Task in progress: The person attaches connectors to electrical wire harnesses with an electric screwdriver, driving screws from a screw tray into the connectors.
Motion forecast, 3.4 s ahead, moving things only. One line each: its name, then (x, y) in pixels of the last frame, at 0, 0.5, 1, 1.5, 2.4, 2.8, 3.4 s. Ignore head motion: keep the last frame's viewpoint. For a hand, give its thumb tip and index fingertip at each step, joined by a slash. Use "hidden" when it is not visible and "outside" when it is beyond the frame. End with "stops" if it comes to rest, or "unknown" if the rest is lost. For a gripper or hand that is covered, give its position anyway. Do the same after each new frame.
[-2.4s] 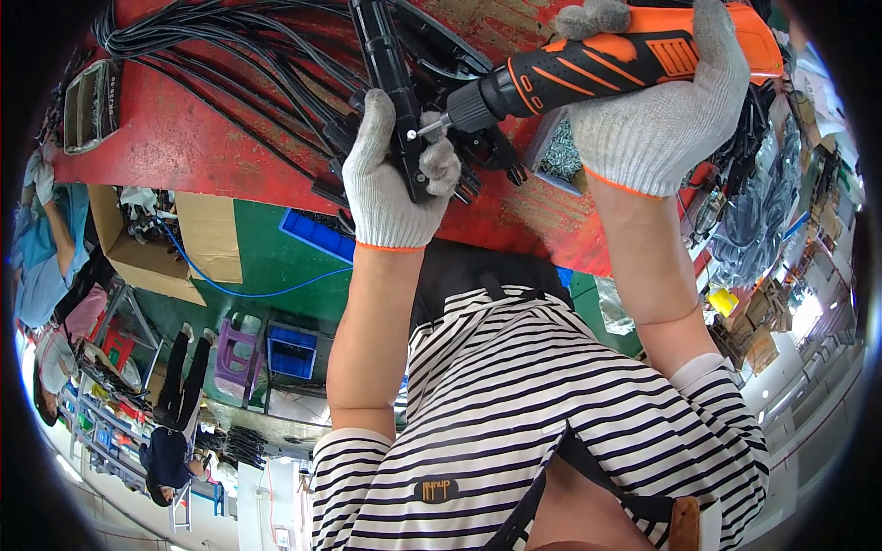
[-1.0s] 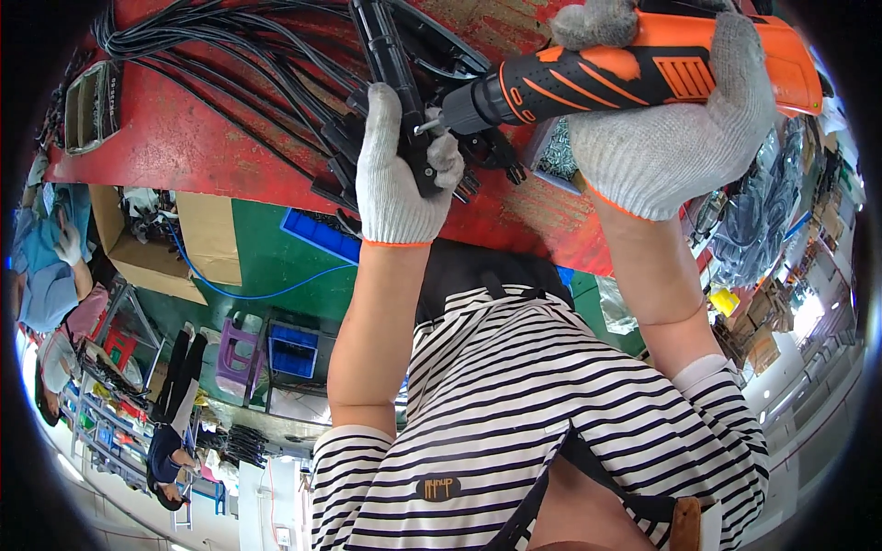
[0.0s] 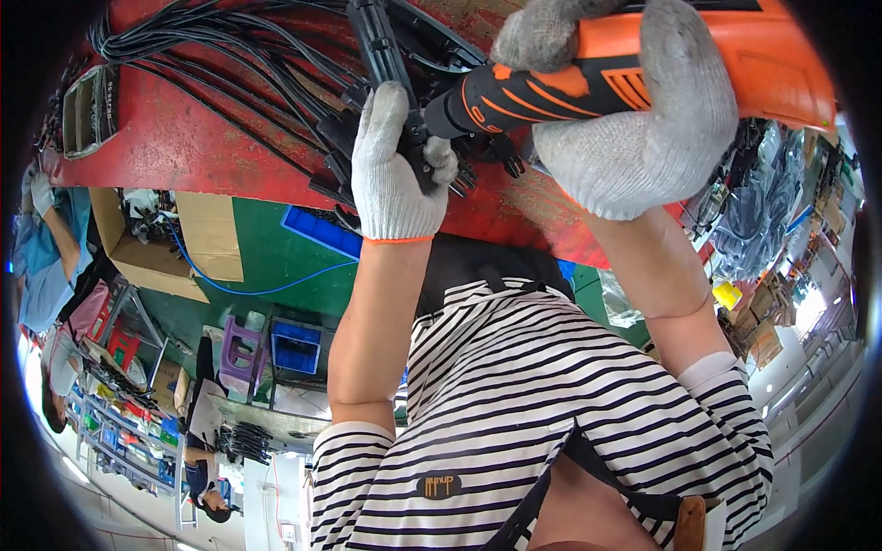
orange and black electric screwdriver: (627, 69) (762, 167) (735, 163) (666, 70) (602, 119) (592, 137) (642, 163)
black clamp connector with cable: (390, 83) (435, 94) hidden hidden hidden hidden hidden
black clamp connector with cable: hidden outside outside outside (470, 17) (489, 44) (468, 55)
left hand: (388, 89)/(401, 95) (484, 124)/(429, 96) outside outside outside (477, 17)/(485, 33) (488, 44)/(482, 47)
right hand: (770, 61)/outside (801, 186)/(796, 137) (748, 152)/(740, 131) (653, 47)/(638, 30) (617, 71)/(556, 59) (614, 72)/(546, 63) (659, 118)/(623, 100)

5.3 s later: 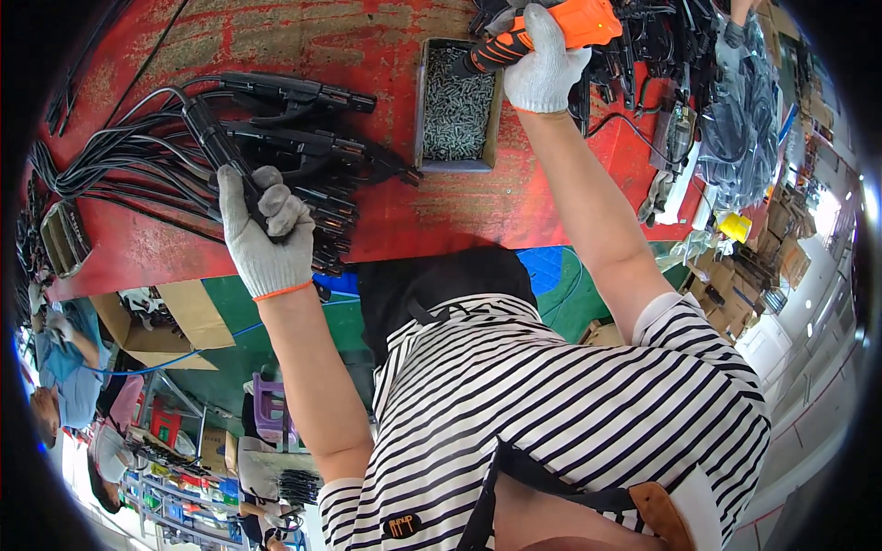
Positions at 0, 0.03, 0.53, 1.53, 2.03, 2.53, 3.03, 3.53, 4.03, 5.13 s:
orange and black electric screwdriver: (540, 34) (540, 34) (564, 40) (296, 73) (292, 75) (274, 87) (242, 106) outside (652, 97) (432, 33)
black clamp connector with cable: (234, 163) (234, 162) (234, 159) (230, 170) (229, 166) (229, 161) (232, 164) (255, 174) hidden hidden
black clamp connector with cable: outside outside outside outside outside outside outside outside outside (355, 64)
left hand: (219, 177)/(248, 172) (218, 177)/(249, 172) (208, 175)/(257, 170) (210, 182)/(254, 187) (216, 182)/(249, 179) (223, 175)/(240, 163) (226, 177)/(240, 168) (273, 180)/(263, 157) (283, 32)/(266, 34) (253, 54)/(268, 48)
right hand: (535, 11)/(546, 1) (535, 11)/(547, 2) (596, 28)/(599, 9) outside outside outside (255, 48)/outside unknown

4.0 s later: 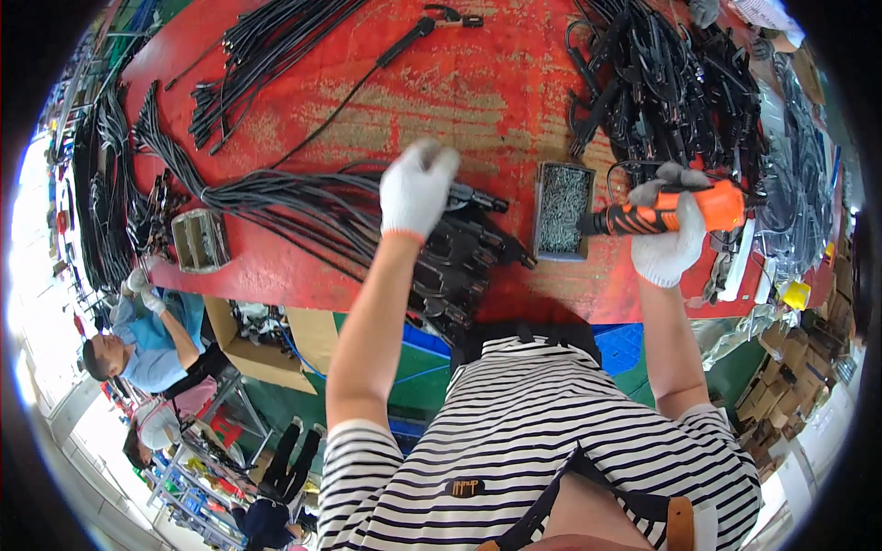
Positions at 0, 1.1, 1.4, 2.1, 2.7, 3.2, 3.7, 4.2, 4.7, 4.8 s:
orange and black electric screwdriver: (668, 214) (549, 178) (560, 194) (554, 204) (545, 224) (532, 241) (531, 272) (635, 220) (637, 190) (630, 188)
black clamp connector with cable: (425, 28) (458, 139) (461, 172) (448, 176) (468, 195) (455, 215) (447, 238) (410, 249) (416, 240) (417, 239)
left hand: (453, 156)/(434, 148) (432, 167)/(436, 160) (433, 180)/(438, 174) (430, 192)/(432, 158) (459, 205)/(461, 166) (447, 201)/(468, 206) (431, 225)/(459, 209) (398, 264)/(423, 245) (402, 256)/(437, 238) (404, 257)/(439, 237)
right hand: (684, 202)/(688, 173) (547, 169)/(514, 168) (566, 160)/(530, 175) (564, 145)/(524, 166) (553, 165)/(515, 184) (536, 185)/(503, 205) (546, 215)/(499, 235) (667, 184)/(630, 173) (649, 183)/(648, 166) (642, 185)/(648, 170)

